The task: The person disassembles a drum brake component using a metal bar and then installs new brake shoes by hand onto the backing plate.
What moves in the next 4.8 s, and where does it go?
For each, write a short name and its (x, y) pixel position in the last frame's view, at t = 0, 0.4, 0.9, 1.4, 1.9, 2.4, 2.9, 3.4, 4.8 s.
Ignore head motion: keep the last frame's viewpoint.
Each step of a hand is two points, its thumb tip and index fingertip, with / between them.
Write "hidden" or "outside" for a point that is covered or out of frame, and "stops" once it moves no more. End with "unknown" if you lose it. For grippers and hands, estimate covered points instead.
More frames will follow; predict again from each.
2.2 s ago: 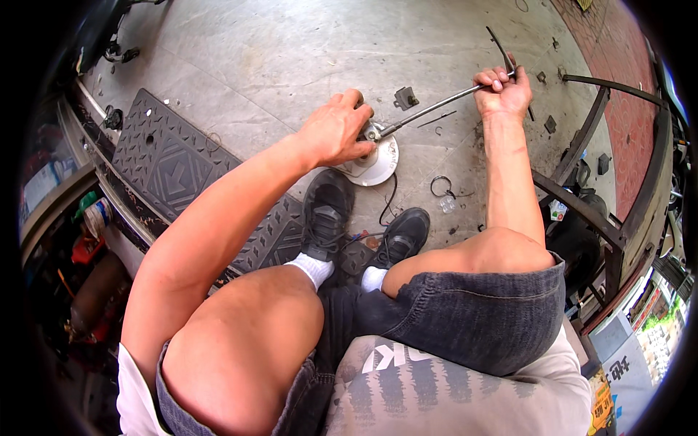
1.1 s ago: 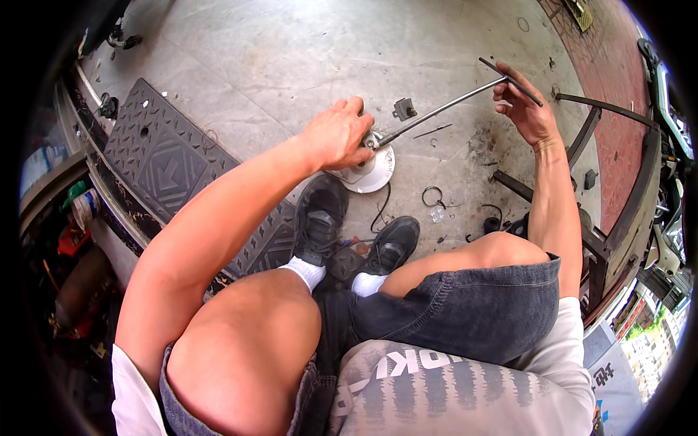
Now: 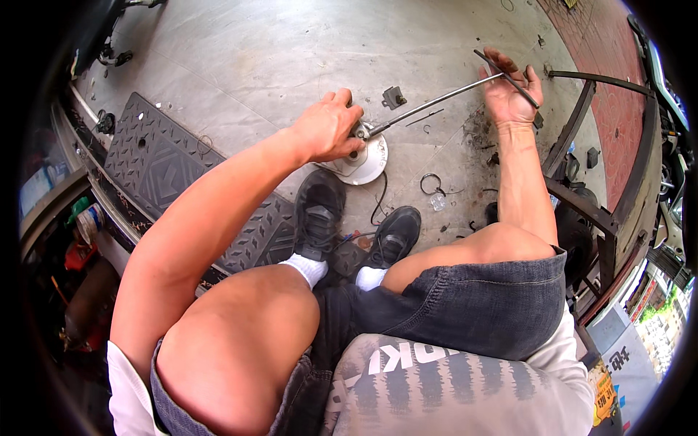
round metal drum brake backing plate: (360, 157) (361, 156) (365, 157) (364, 158) (360, 159) (362, 159) (351, 176) (358, 174) (360, 177)
T-handle socket wrench: (438, 100) (432, 98) (435, 105) (442, 100) (437, 96) (440, 98) (421, 109) (427, 114) (437, 130)
left hand: (357, 144)/(356, 115) (359, 143)/(356, 116) (364, 145)/(358, 120) (362, 145)/(356, 121) (361, 145)/(356, 120) (363, 146)/(353, 123) (351, 163)/(341, 138) (354, 164)/(342, 140) (377, 159)/(348, 140)
right hand: (529, 66)/(505, 56) (490, 39)/(495, 58) (483, 74)/(492, 75) (527, 53)/(498, 50) (518, 37)/(504, 53) (479, 68)/(495, 57) (461, 77)/(481, 61) (464, 74)/(487, 63) (487, 89)/(495, 108)

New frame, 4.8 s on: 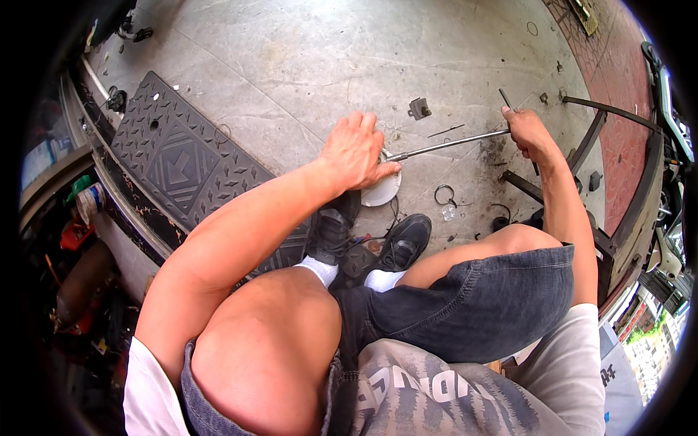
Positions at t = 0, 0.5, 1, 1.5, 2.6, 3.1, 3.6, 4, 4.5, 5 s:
round metal drum brake backing plate: (377, 183) (377, 184) (377, 182) (379, 183) (376, 129) (610, 63) (582, 173) (596, 154) (530, 131) (592, 103)
T-handle socket wrench: (453, 143) (455, 134) (445, 135) (442, 135) (676, 191) (639, 242) stops
dirty brown rag: hidden hidden hidden hidden hidden (516, 303) (503, 266) (475, 199) (396, 161) (463, 155)
left hand: (396, 167)/(369, 146) (393, 168)/(367, 146) (377, 171)/(366, 146) (378, 171)/(364, 148) (353, 122)/(337, 111) unknown
right hand: (504, 108)/(510, 127) (513, 84)/(523, 106) (485, 101)/(511, 104) (485, 101)/(509, 100) (679, 223)/(678, 204) (623, 285)/(633, 277) (500, 282)/(508, 283) (478, 197)/(491, 181) (369, 160)/(373, 149) (473, 147)/(475, 136)

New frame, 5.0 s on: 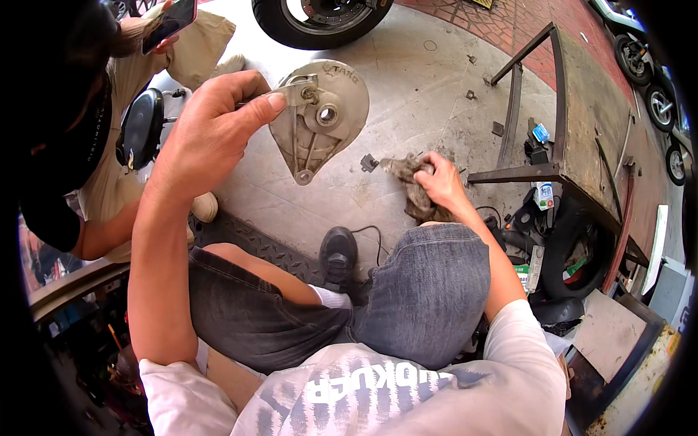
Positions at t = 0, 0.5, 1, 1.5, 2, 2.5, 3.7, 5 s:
round metal drum brake backing plate: (322, 112) (317, 133) (424, 40) (493, 48) (512, 5) (475, 23) (482, 27) (506, 87)
dirty brown rag: (414, 183) (412, 182) (453, 216) stops
left hand: (285, 98)/(262, 121) (294, 117)/(262, 135) (406, 61)/(381, 61) (489, 129)/(490, 99) outside/(418, 26) outside/(438, 21) (419, 12)/(460, 44) (471, 61)/(491, 92)
right hand: (418, 173)/(421, 164) (411, 193)/(412, 183) (456, 65)/(428, 97) (515, 73)/(489, 80) (595, 98)/(553, 95) (579, 76)/(515, 97) (627, 93)/(531, 85) (621, 179)/(623, 180)

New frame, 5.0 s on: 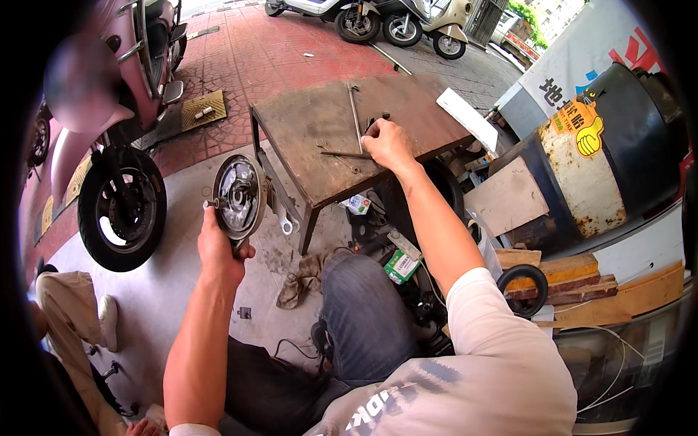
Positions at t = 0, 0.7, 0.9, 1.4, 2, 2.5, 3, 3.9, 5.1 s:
round metal drum brake backing plate: (239, 196) (228, 206) (232, 203) (247, 202) (253, 203) (254, 203) (256, 204) (241, 198) hidden
T-handle socket wrench: (356, 120) (367, 122) (365, 123) (370, 132) (362, 129) (338, 126) (348, 120) (386, 143) (525, 431)
red-handled hammer: (380, 120) (380, 120) (380, 120) (388, 132) (383, 132) (377, 128) (380, 123) (404, 171) hidden
left hand: (210, 205)/(234, 209) (195, 216)/(219, 223) (198, 213)/(221, 220) (208, 208)/(230, 218) (213, 204)/(236, 217) (213, 203)/(238, 216) (214, 203)/(239, 218) (210, 214)/(243, 219) unknown
right hand: (365, 139)/(370, 135) (370, 152)/(377, 154) (375, 156)/(383, 153) (385, 169)/(391, 163) (380, 160)/(386, 157) (354, 168)/(364, 156) (376, 151)/(378, 146) (415, 183)/(429, 178) outside

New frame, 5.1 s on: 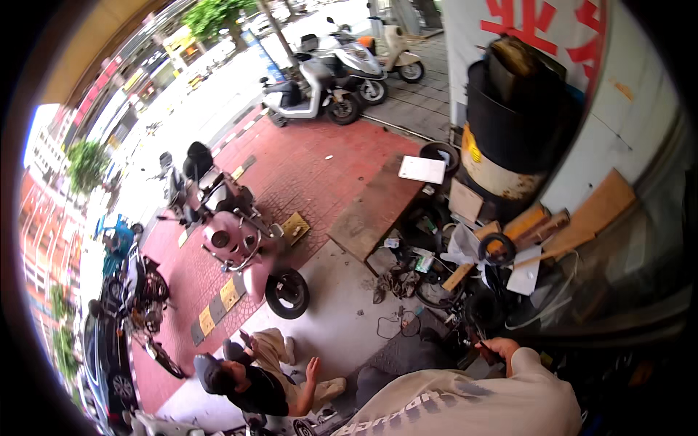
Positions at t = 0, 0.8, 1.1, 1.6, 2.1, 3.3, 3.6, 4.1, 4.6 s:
round metal drum brake backing plate: (304, 427) (383, 375) (443, 394) (490, 407) outside outside outside outside outside
T-handle socket wrench: (476, 330) outside outside (568, 392) (608, 327) (583, 364) (589, 325) (587, 346) (605, 352)
red-handled hammer: hidden hidden hidden (610, 413) (652, 320) stops
left hand: (291, 415)/(308, 414) (363, 373)/(369, 388) (429, 393)/(435, 406) (487, 409)/(484, 413) outside outside outside outside outside
right hand: (476, 345)/(478, 354) outside outside (587, 409)/(586, 415) (628, 334)/(630, 337) (603, 375)/(598, 377) (610, 327)/(606, 330) (609, 346)/(608, 348) (627, 356)/(624, 361)

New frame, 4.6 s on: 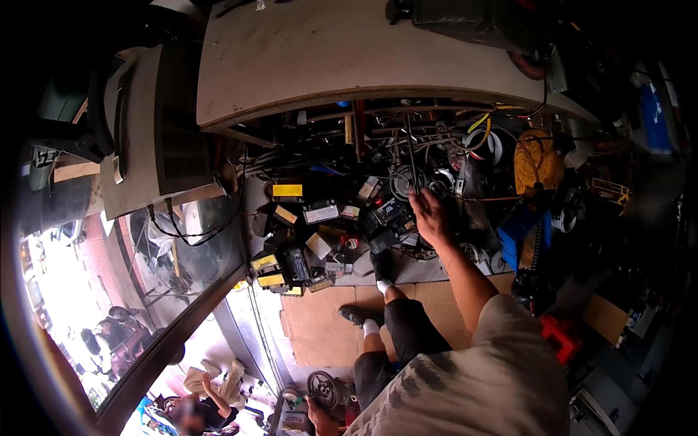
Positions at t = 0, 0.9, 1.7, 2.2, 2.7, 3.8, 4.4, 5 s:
round metal drum brake backing plate: (323, 389) (320, 371) (323, 343) (314, 338) (295, 361) (311, 366) (317, 367) (263, 394)
T-handle socket wrench: (411, 158) (341, 232) (341, 232) (341, 232) (363, 240) (403, 136) hidden hidden
left hand: (312, 401)/(318, 395) (305, 380)/(314, 374) (314, 337)/(315, 335) (325, 349)/(320, 338) (291, 358)/(293, 353) (319, 376)/(312, 372) (305, 375)/(318, 368) (259, 408)/(270, 400)
right hand: (408, 192)/(412, 199) (447, 198)/(442, 200) (467, 125)/(465, 123) (381, 209)/(381, 208) (380, 223)/(387, 226) (415, 129)/(413, 132) (420, 160)/(417, 166) (425, 262)/(431, 266)

